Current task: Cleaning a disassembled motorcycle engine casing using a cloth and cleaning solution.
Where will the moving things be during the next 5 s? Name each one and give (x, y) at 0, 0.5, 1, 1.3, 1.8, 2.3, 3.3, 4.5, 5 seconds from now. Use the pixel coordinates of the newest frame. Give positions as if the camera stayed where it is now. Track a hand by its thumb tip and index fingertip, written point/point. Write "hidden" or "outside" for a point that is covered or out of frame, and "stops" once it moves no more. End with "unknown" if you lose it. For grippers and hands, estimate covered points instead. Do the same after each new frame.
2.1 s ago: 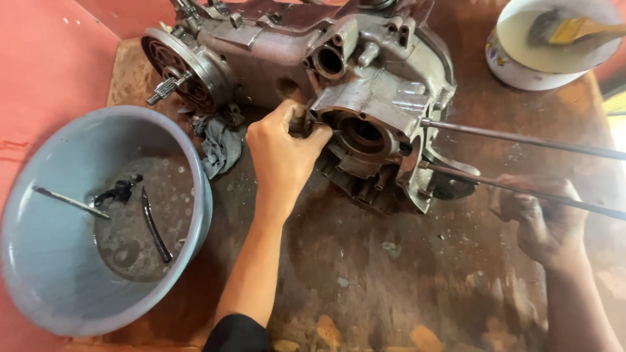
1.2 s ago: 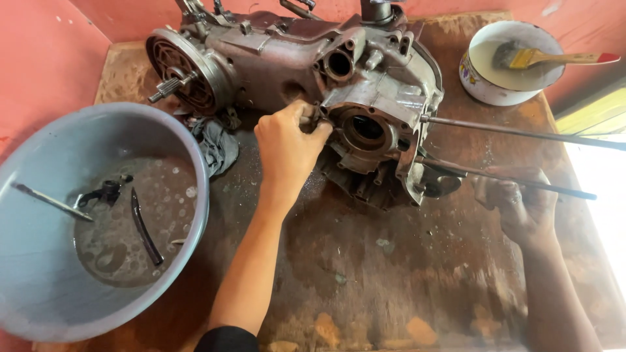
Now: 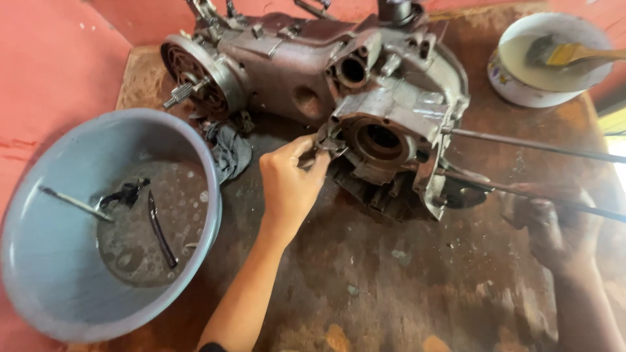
small folded grey-brown cleaning cloth: (326, 145) (328, 158) (372, 168) (295, 134) (329, 133) (329, 141) (377, 102) (391, 94) (389, 93)
left hand: (324, 149)/(321, 134) (318, 167)/(312, 153) (366, 172)/(371, 166) (296, 147)/(295, 134) (331, 138)/(326, 127) (329, 144)/(321, 140) (373, 115)/(381, 101) (371, 115)/(393, 95) (365, 113)/(393, 92)
right hand: (543, 206)/(521, 190) (537, 200)/(525, 186) (532, 199)/(516, 186) (536, 201)/(523, 184) (533, 200)/(510, 183) (540, 199)/(526, 180) (538, 202)/(525, 183) (522, 200)/(513, 187) (523, 202)/(513, 187)

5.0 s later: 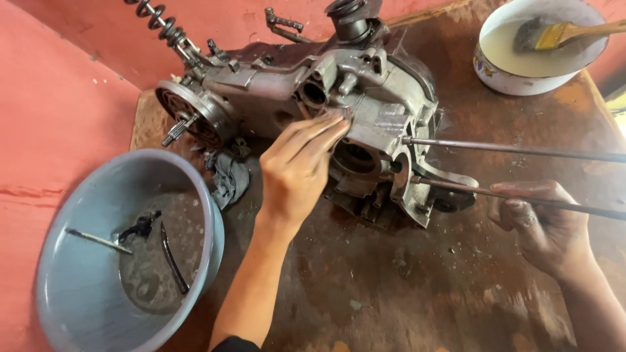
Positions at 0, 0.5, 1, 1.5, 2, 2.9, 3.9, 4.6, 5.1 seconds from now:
small folded grey-brown cleaning cloth: (342, 119) (334, 119) (332, 125) (336, 123) (337, 128) (365, 137) (323, 162) (369, 160) (374, 161)
left hand: (327, 139)/(343, 120) (324, 142)/(335, 122) (312, 145)/(329, 114) (326, 145)/(332, 117) (326, 145)/(332, 120) (363, 144)/(370, 130) (324, 171)/(324, 165) (369, 173)/(362, 151) (364, 172)/(364, 148)

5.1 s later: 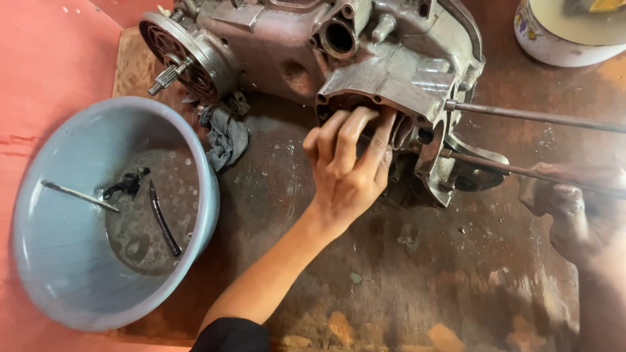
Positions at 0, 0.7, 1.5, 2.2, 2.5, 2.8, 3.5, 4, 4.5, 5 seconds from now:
small folded grey-brown cleaning cloth: (401, 129) (386, 125) (385, 141) (402, 153) (339, 133) (345, 134) (376, 136) (346, 153) (433, 98) (492, 61)
left hand: (386, 141)/(392, 112) (348, 131)/(372, 105) (363, 148)/(379, 121) (382, 167)/(410, 146) (321, 147)/(332, 125) (333, 147)/(342, 141) (370, 154)/(378, 148) (332, 155)/(339, 147) outside unknown
right hand: (565, 194)/(544, 171) (566, 191)/(532, 173) (564, 185)/(538, 205) (561, 186)/(543, 213) (561, 189)/(538, 169) (562, 187)/(529, 178) (556, 191)/(536, 199) (549, 191)/(531, 162) (540, 174)/(532, 171) (516, 182)/(516, 171)

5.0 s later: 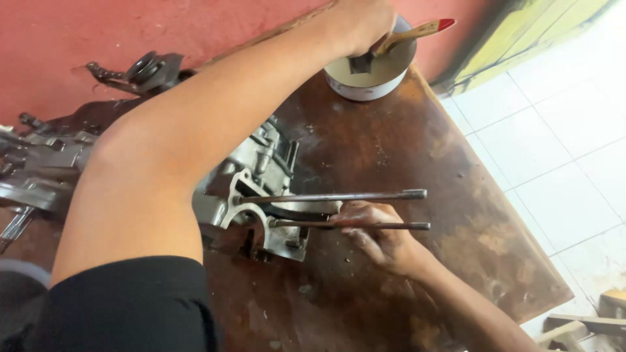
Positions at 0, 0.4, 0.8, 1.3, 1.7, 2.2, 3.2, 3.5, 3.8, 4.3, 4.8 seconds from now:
small folded grey-brown cleaning cloth: (319, 118) (345, 86) (338, 88) (340, 60) (324, 5) (35, 203) (163, 256) (129, 249) (147, 240) (156, 243) (156, 244)
right hand: (351, 231)/(345, 223) (344, 227)/(338, 217) (340, 231)/(332, 220) (344, 223)/(337, 215) (349, 217)/(341, 210) (347, 234)/(340, 218) (344, 243)/(347, 225) (362, 235)/(350, 220) (362, 240)/(346, 217) (357, 239)/(353, 220) (357, 236)/(355, 220)

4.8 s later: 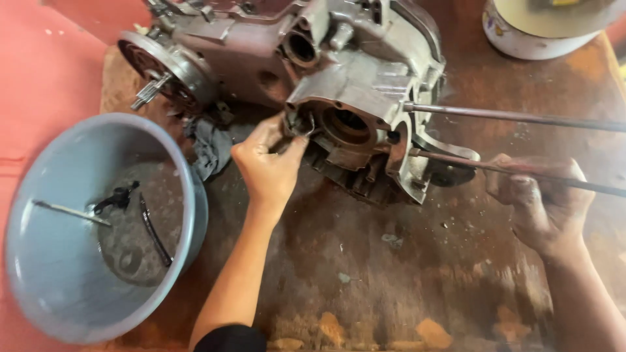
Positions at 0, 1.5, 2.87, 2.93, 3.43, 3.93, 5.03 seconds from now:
small folded grey-brown cleaning cloth: (299, 123) (280, 136) (304, 143) (304, 145) (301, 133) (300, 132) (299, 127)
left hand: (300, 133)/(291, 111) (292, 133)/(277, 123) (308, 147)/(300, 133) (306, 150)/(297, 133) (313, 137)/(300, 131) (309, 127)/(297, 132) (316, 135)/(295, 123)
right hand: (523, 178)/(519, 164) (530, 187)/(506, 172) (520, 183)/(508, 205) (524, 186)/(504, 201) (514, 168)/(512, 168) (508, 164)/(518, 163) (526, 185)/(506, 204)

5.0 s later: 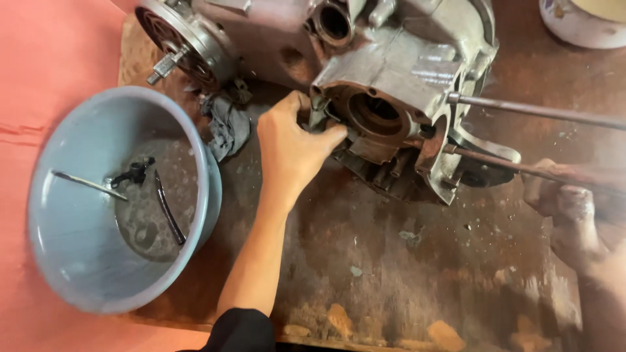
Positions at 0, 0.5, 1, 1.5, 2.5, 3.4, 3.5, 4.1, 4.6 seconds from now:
small folded grey-brown cleaning cloth: (318, 117) (316, 127) (326, 129) (306, 138) (337, 140) (332, 135) (329, 129) (333, 141) (326, 142)
left hand: (335, 127)/(314, 112) (331, 131)/(314, 128) (329, 131)/(319, 128) (316, 137)/(311, 124) (337, 151)/(327, 131) (319, 148)/(326, 128) (318, 146)/(325, 120) (328, 161)/(331, 137) (316, 161)/(327, 126)
right hand: (575, 197)/(545, 215) (572, 196)/(548, 171) (568, 190)/(560, 168) (567, 190)/(542, 169) (549, 182)/(529, 191) (539, 197)/(515, 193) (548, 197)/(518, 192) (556, 194)/(526, 203) (549, 194)/(522, 195)

